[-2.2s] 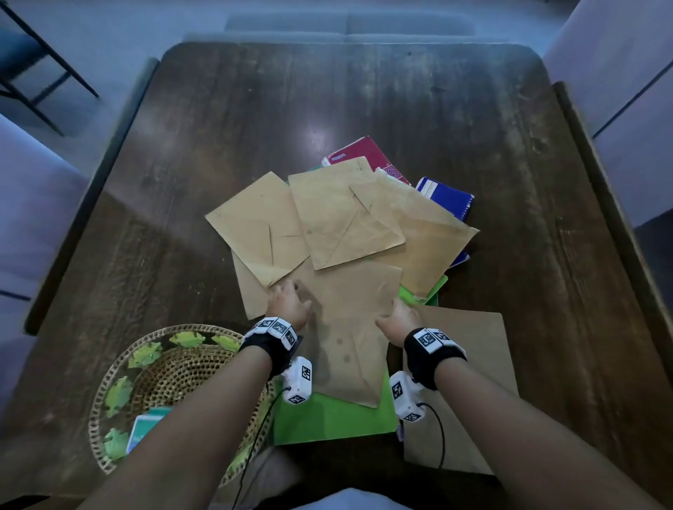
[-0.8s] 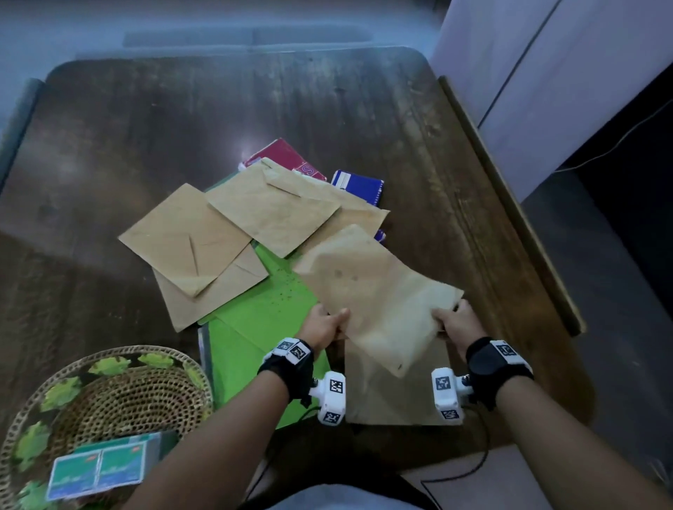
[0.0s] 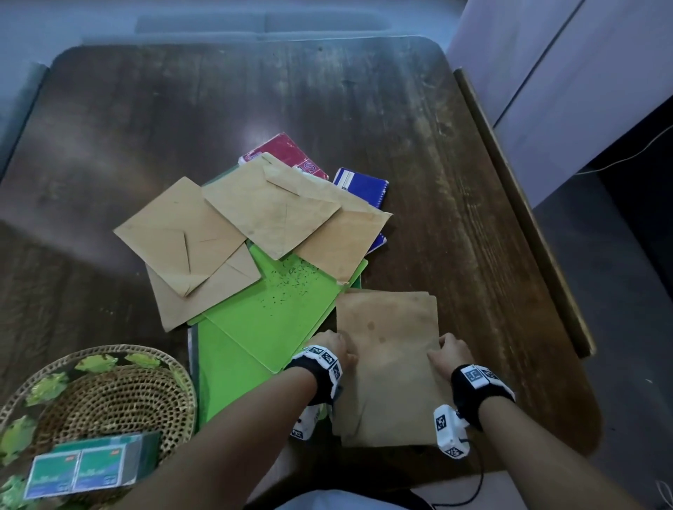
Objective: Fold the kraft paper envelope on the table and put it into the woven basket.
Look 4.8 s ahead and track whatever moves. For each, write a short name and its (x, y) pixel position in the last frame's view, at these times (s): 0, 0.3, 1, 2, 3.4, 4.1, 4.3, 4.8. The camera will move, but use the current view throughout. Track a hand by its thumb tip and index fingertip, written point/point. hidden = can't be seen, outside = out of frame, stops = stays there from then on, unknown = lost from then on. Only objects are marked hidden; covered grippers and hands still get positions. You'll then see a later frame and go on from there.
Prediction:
stained kraft envelope: (387, 368) (393, 374) (413, 387) (413, 387) hidden hidden hidden hidden
kraft envelope: (270, 205) (270, 205) (272, 207) (320, 301) (385, 363) (404, 374) stops
wrinkled kraft envelope: (342, 233) (342, 233) (342, 233) (342, 233) (342, 233) (314, 218) (311, 215) (308, 219)
left hand: (353, 357)/(336, 355) (333, 297)/(317, 314) (252, 232)/(235, 219) (265, 251)/(267, 241) (342, 349)/(335, 345) (307, 254)/(291, 246) (297, 249)/(278, 243) (293, 245)/(283, 238)
right hand: (430, 350)/(440, 344) (390, 301)/(398, 289) (307, 214)/(321, 204) (327, 262)/(316, 257) (434, 359)/(438, 358) (360, 234)/(362, 226) (339, 212)/(346, 204) (337, 211)/(350, 196)

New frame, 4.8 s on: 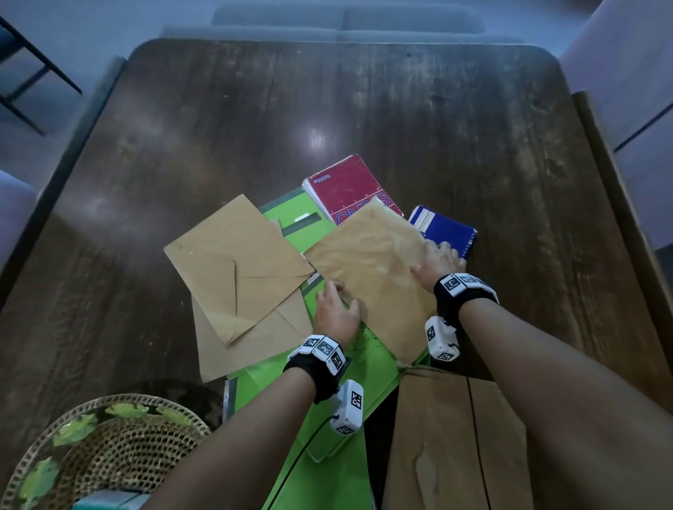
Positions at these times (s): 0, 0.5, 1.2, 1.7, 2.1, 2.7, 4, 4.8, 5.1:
wrinkled kraft envelope: (379, 276) (382, 286) (402, 375) (401, 413) (404, 460) (460, 500) (445, 500) stops
kraft envelope: (238, 265) (238, 265) (238, 265) (238, 265) (238, 265) (238, 265) (237, 258) (258, 244) (334, 283)
left hand: (355, 301)/(344, 289) (344, 301)/(328, 285) (371, 304)/(366, 307) (351, 378)/(350, 382) (368, 439)/(364, 419) (408, 482)/(383, 446) (243, 293)/(229, 296) (216, 304)/(215, 295) (288, 352)/(291, 341)
right hand: (411, 264)/(429, 246) (432, 263)/(428, 261) (422, 302)/(423, 269) (460, 396)/(489, 389) (444, 449)/(453, 433) (499, 481)/(520, 462) (312, 321)/(318, 310) (315, 289)/(334, 273) (392, 330)/(394, 313)

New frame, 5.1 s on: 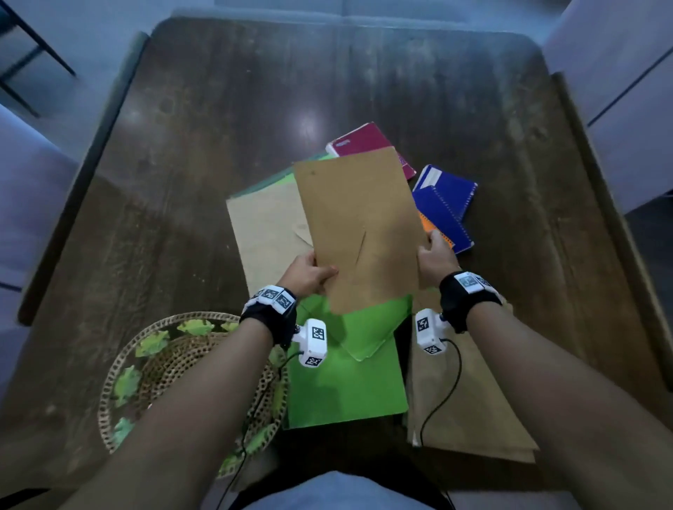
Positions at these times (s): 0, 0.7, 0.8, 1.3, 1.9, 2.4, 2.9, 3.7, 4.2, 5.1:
kraft envelope: (360, 227) (446, 346) (443, 343) (444, 360) (461, 391) (461, 391) (461, 391) (461, 391) hidden hidden
pale kraft envelope: (270, 233) (270, 233) (270, 233) (270, 233) (270, 233) (284, 235) (325, 262) (441, 288) (452, 363) hidden
stack of kraft envelopes: hidden hidden hidden hidden hidden hidden hidden (487, 425) (488, 382) (448, 306)
left hand: (335, 269)/(335, 262) (417, 351)/(410, 363) (414, 353)/(405, 360) (411, 352)/(404, 356) (331, 267)/(321, 276) (305, 247)/(303, 233) (341, 220)/(341, 223) (410, 273)/(409, 269) (420, 340)/(415, 340) (388, 284)/(388, 271)
right hand: (419, 248)/(418, 238) (513, 370)/(517, 367) (512, 365)/(517, 364) (520, 363)/(521, 371) (384, 277)/(390, 281) (329, 254)/(336, 248) (376, 242)/(378, 234) (492, 290)/(493, 284) (519, 354)/(530, 348) (473, 286)/(474, 277)

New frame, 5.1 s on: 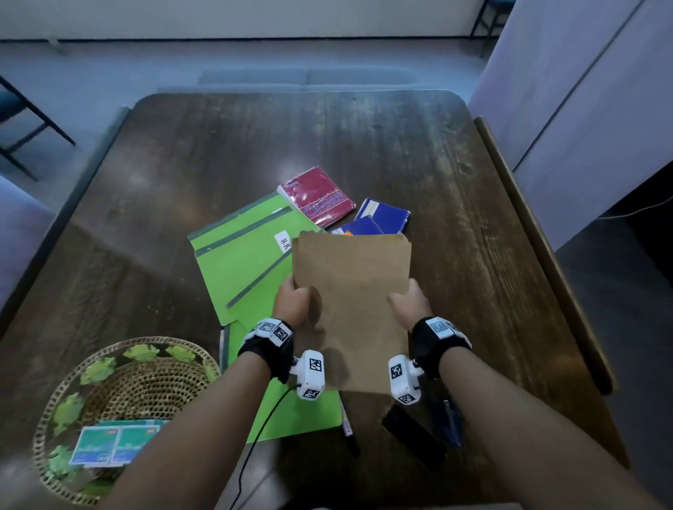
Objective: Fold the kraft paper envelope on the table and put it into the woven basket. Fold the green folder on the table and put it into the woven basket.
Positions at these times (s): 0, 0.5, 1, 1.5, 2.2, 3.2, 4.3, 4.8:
stack of kraft envelopes: (352, 310) (293, 252) (291, 247) (291, 253) (288, 254) (148, 324) (161, 337) (147, 327)
left hand: (311, 297)/(313, 286) (252, 258)/(257, 259) (249, 258)/(257, 253) (245, 258)/(251, 251) (241, 259)/(250, 246) (84, 338)/(91, 326) (121, 302)/(121, 291) (264, 278)/(265, 274)
right hand: (391, 296)/(395, 289) (334, 253)/(336, 250) (335, 265)/(334, 255) (332, 258)/(333, 246) (331, 264)/(330, 255) (168, 332)/(179, 318) (204, 321)/(221, 309) (314, 315)/(331, 317)

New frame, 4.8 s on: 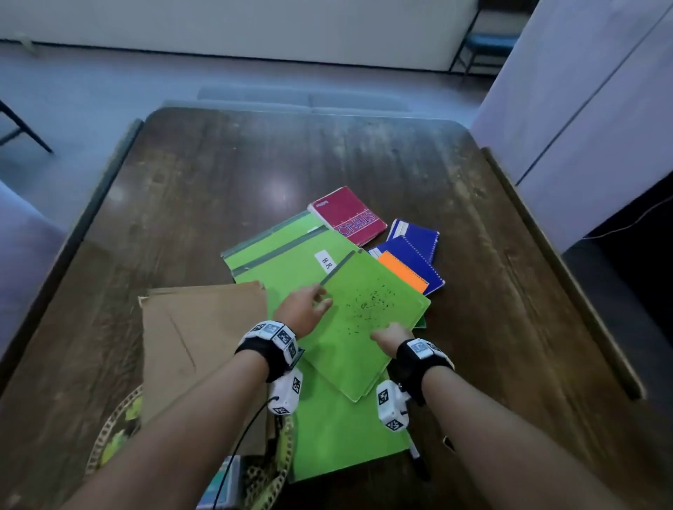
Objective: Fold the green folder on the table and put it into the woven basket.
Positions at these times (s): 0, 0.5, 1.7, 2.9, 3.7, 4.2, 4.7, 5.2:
speckled green folder: (360, 321) (368, 317) (357, 274) (214, 371) (197, 345) stops
green folder labeled H.R: (294, 268) (294, 268) (294, 268) (294, 268) (294, 268) (294, 268) (310, 265) (314, 269)
left hand: (331, 299)/(328, 294) (331, 302)/(318, 289) (299, 266)/(301, 260) (153, 388)/(142, 372) (265, 324)/(261, 324) (332, 289)/(319, 279) (307, 262)/(290, 247) (319, 270)/(290, 254)
right hand: (377, 335)/(389, 337) (390, 333)/(404, 328) (411, 263)/(406, 246) (263, 369)/(275, 356) (313, 331)/(318, 339) (358, 308)/(362, 314) (359, 293)/(366, 285) (357, 287)/(362, 293)

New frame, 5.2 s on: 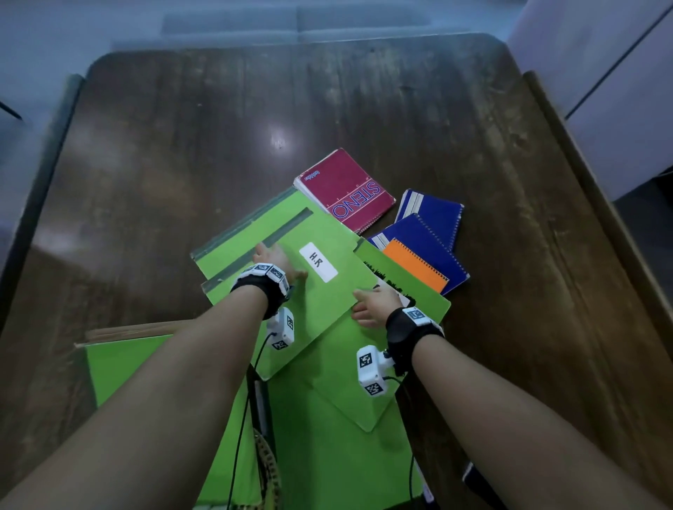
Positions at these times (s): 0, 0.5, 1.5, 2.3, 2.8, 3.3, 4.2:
green folder labeled H.R: (294, 289) (355, 316) (163, 453) (162, 451) (150, 429) stops
left hand: (309, 271)/(274, 251) (302, 277)/(289, 263) (106, 403)/(83, 377) (103, 437)/(78, 419) (190, 406)/(178, 396) (332, 361)/(316, 333) (318, 323)/(318, 309)
right hand: (356, 294)/(364, 297) (404, 278)/(409, 265) (256, 380)/(261, 344) (237, 410)/(249, 381) (254, 389)/(260, 380) (375, 364)/(389, 355) (427, 342)/(443, 329)

